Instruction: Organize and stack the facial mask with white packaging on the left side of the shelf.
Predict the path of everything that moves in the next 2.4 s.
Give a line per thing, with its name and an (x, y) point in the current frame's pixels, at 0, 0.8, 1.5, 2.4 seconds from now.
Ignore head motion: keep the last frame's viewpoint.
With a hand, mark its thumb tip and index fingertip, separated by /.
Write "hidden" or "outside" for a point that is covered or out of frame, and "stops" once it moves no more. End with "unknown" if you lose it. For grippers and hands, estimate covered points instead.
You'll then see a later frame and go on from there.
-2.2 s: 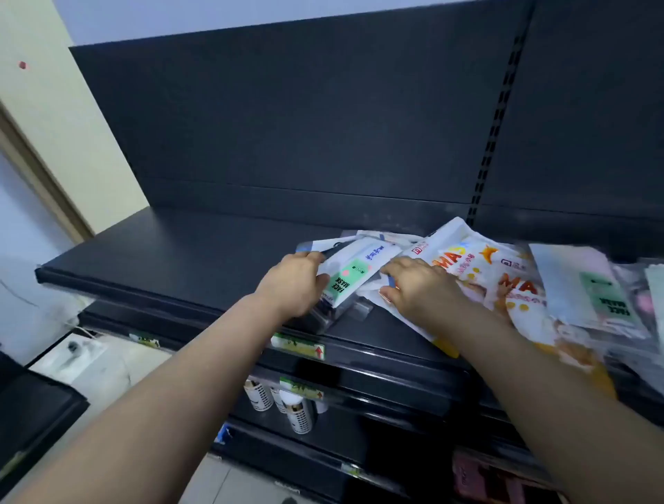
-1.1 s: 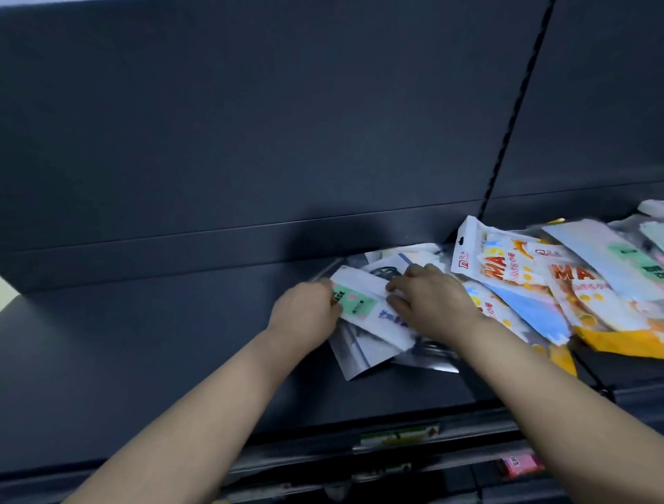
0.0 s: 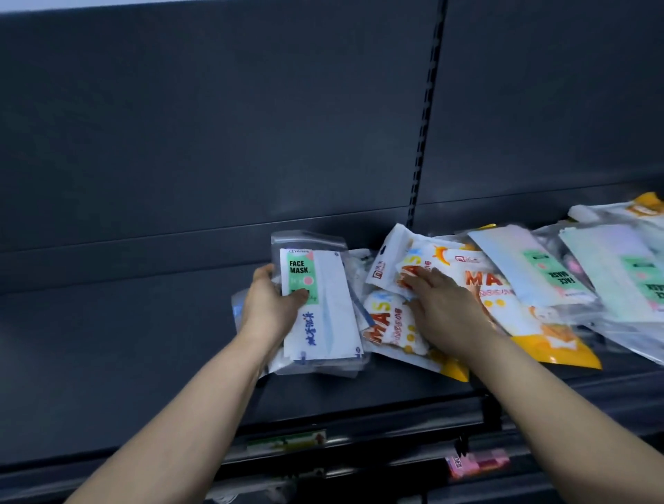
white face mask pack with green label and blue writing: (317, 302) (412, 289) (368, 272) (267, 310)
pale pastel face mask pack with green label: (531, 267) (477, 264) (433, 300) (368, 302)
left hand: (307, 287)/(280, 266) (403, 273)/(371, 250) (362, 260)/(336, 240) (256, 295)/(223, 281)
right hand: (412, 295)/(405, 269) (501, 279)/(488, 264) (481, 305)/(451, 277) (375, 297)/(377, 263)

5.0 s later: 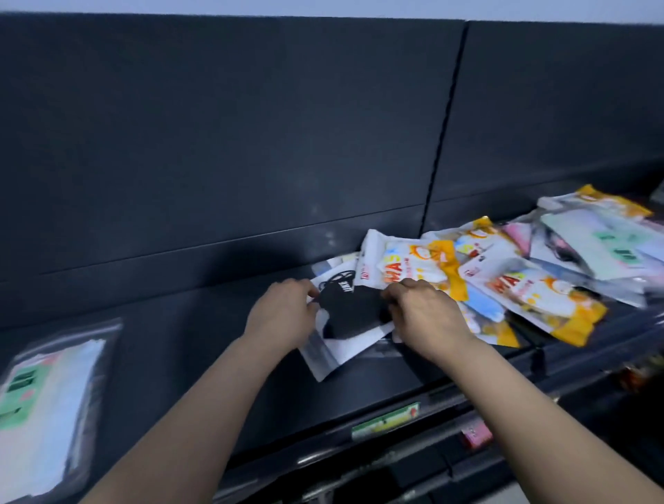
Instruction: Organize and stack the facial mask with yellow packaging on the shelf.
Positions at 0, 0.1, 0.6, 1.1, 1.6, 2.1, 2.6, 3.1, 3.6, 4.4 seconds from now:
yellow and white cartoon mask pack: (409, 264) (409, 264) (428, 259) (423, 262) (410, 278) (388, 247) (437, 285) (347, 299) (220, 349) hidden
yellow and white cartoon mask pack: (533, 295) (533, 295) (533, 295) (533, 295) (533, 295) (531, 294) (506, 309) (441, 259) (307, 308) (209, 331)
black mask in white and clear pack: (348, 315) (359, 315) (361, 305) stops
left hand: (314, 298)/(317, 287) (345, 293)/(345, 282) (414, 272)/(404, 265) (390, 273)/(360, 272) (370, 266)/(364, 262) (393, 248)/(375, 243) (433, 265)/(416, 265) (331, 281)/(323, 283) (222, 339)/(167, 314) (222, 362)/(211, 312)
right hand: (393, 305)/(381, 291) (416, 303)/(405, 288) (486, 283)/(464, 271) (477, 290)/(456, 274) (455, 282)/(434, 271) (510, 284)/(489, 258) (531, 294)/(539, 265) (471, 242)/(483, 221) (319, 288)/(329, 257) (284, 322)/(269, 305)

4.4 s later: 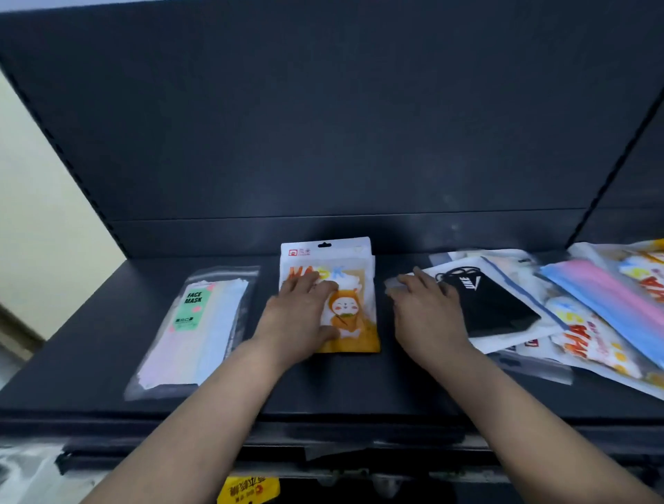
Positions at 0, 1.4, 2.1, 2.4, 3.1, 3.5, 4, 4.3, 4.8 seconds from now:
yellow and white cartoon mask pack: (591, 346) (591, 346) (591, 346) (591, 346) (575, 340) (602, 322) (555, 320) (607, 304) (562, 302)
yellow and white cartoon mask pack: (633, 268) (633, 268) (633, 268) (633, 268) (633, 268) (633, 268) (633, 268) (649, 270) (619, 279)
pink and blue gradient mask pack: (612, 303) (653, 330) (641, 319) (662, 297) outside stops
black mask in white and clear pack: (488, 303) (488, 303) (488, 303) (488, 303) (465, 291) (451, 298) stops
left hand: (340, 327)/(335, 279) (630, 307)/(607, 283) (592, 284)/(576, 257) (534, 302)/(520, 290) (506, 305)/(503, 288) (600, 351)/(587, 341) (523, 293)/(513, 282) (556, 267)/(560, 264) (536, 268)/(510, 257)
right hand: (401, 305)/(388, 285) outside outside/(638, 304) (612, 326)/(598, 312) (581, 367)/(558, 311) (646, 332)/(617, 312) (650, 337)/(615, 308) outside (660, 299)/(634, 288)

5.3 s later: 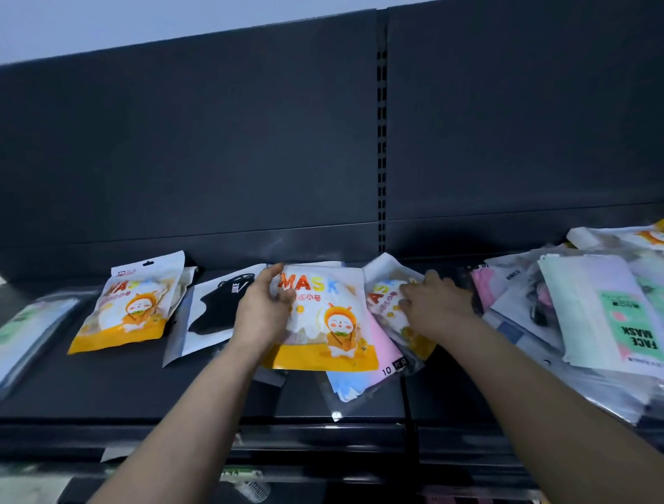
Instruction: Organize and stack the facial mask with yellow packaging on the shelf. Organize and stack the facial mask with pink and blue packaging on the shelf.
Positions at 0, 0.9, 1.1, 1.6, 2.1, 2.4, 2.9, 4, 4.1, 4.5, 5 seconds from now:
yellow and white cartoon mask pack: (322, 317) (333, 320) (338, 317) (271, 308) (118, 334) (107, 337) (59, 407) (149, 326) stops
yellow and white cartoon mask pack: (399, 307) (414, 312) (423, 312) (372, 241) (238, 277) (158, 310) (106, 347) (91, 349) stops
pink and blue gradient mask pack: (368, 364) (368, 364) (368, 364) (368, 364) (368, 364) (368, 364) (368, 364) (367, 337) (390, 341) (419, 340) (445, 300)
cream face mask pack with green label: (326, 333) (326, 333) (326, 333) (326, 333) (326, 333) (326, 333) (326, 333) (326, 333) (326, 333) (326, 333) (398, 367)
black mask in white and clear pack: (218, 309) (218, 309) (218, 309) (218, 309) (218, 309) (218, 309) (218, 309) (300, 297) (312, 297) (313, 294) (307, 287)
left hand: (289, 283)/(282, 261) (298, 286)/(293, 267) (304, 283)/(297, 263) (229, 283)/(219, 262) (115, 330)/(82, 289) (106, 336)/(95, 297) (85, 384)/(101, 319) (300, 332)/(291, 292) (309, 330)/(304, 290) (318, 316)/(301, 289) (379, 326)/(380, 297)
right hand: (401, 295)/(403, 287) (398, 325)/(416, 276) (410, 324)/(421, 274) (365, 250)/(374, 216) (225, 277)/(234, 252) (145, 308)/(151, 282) (107, 341)/(120, 316) (345, 329)/(365, 292) (373, 335)/(413, 294) (405, 339)/(453, 285) (459, 278)/(472, 253)

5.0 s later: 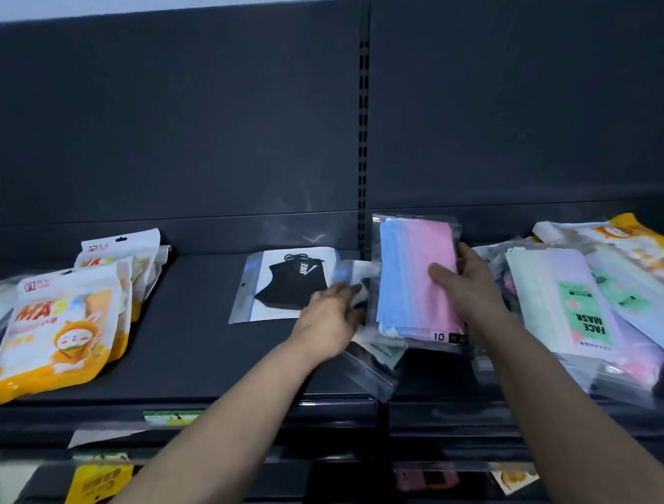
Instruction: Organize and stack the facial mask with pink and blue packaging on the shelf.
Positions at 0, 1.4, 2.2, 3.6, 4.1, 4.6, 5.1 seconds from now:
pink and blue gradient mask pack: (418, 281) (381, 292) (342, 311) (53, 305) (35, 301) outside outside
cream face mask pack with green label: (373, 351) (296, 299) (295, 311) outside outside outside outside
black mask in white and clear pack: (355, 283) hidden (410, 321) stops
left hand: (356, 308)/(357, 282) (242, 286)/(239, 268) (278, 311)/(257, 292) outside outside outside outside
right hand: (432, 263)/(445, 240) (392, 276)/(407, 238) (350, 294)/(367, 260) (68, 290)/(91, 248) (48, 284)/(74, 243) (7, 284)/(34, 242) (3, 337)/(33, 309)

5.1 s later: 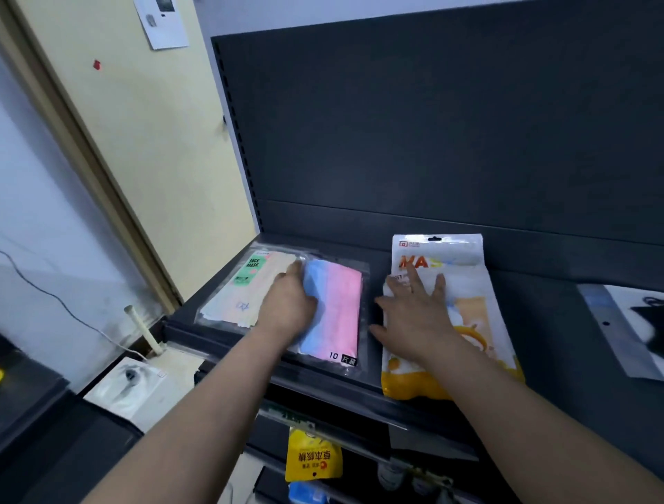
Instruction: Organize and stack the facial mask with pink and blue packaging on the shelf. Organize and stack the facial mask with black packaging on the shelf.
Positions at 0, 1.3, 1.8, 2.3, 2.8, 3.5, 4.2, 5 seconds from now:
pink and blue gradient mask pack: (332, 312) hidden hidden hidden hidden hidden (392, 327) (392, 327)
green and lilac face mask pack with green label: outside outside outside outside outside outside (630, 443) outside
left hand: (307, 297)/(297, 262) outside outside outside outside outside (541, 426)/(533, 404) outside
right hand: (368, 322)/(374, 297) outside outside outside outside outside outside outside

